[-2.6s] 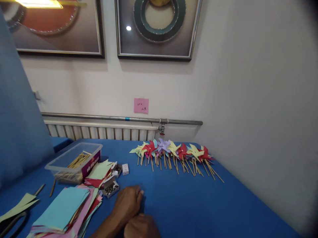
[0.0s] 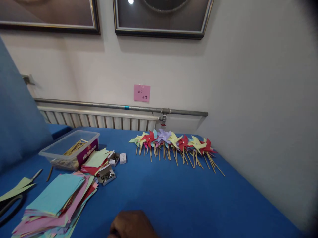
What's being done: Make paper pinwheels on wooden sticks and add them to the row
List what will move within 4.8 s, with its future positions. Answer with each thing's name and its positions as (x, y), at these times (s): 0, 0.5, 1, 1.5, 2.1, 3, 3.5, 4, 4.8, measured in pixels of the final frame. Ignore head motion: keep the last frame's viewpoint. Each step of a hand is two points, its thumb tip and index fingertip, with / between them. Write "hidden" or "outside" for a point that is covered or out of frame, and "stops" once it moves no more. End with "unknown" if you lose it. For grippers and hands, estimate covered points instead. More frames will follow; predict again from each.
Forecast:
light blue paper square: (57, 194) (57, 194) (57, 194) (57, 194) (58, 192) (51, 197) (8, 206) (140, 175) (142, 182)
right hand: outside/(110, 237) outside/(112, 237) (118, 220)/(119, 230) (121, 207)/(126, 218) (121, 207)/(125, 218) (120, 207)/(126, 218) (119, 204)/(126, 214) (151, 170)/(148, 175) (148, 174)/(148, 177)

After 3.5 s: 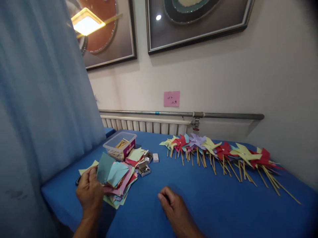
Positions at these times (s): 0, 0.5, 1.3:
light blue paper square: (105, 168) (175, 171) (176, 176)
left hand: (96, 169)/(101, 167) (171, 162)/(168, 164) (176, 171)/(172, 171)
right hand: (157, 192)/(162, 202) (185, 170)/(181, 176) (181, 174)/(181, 178)

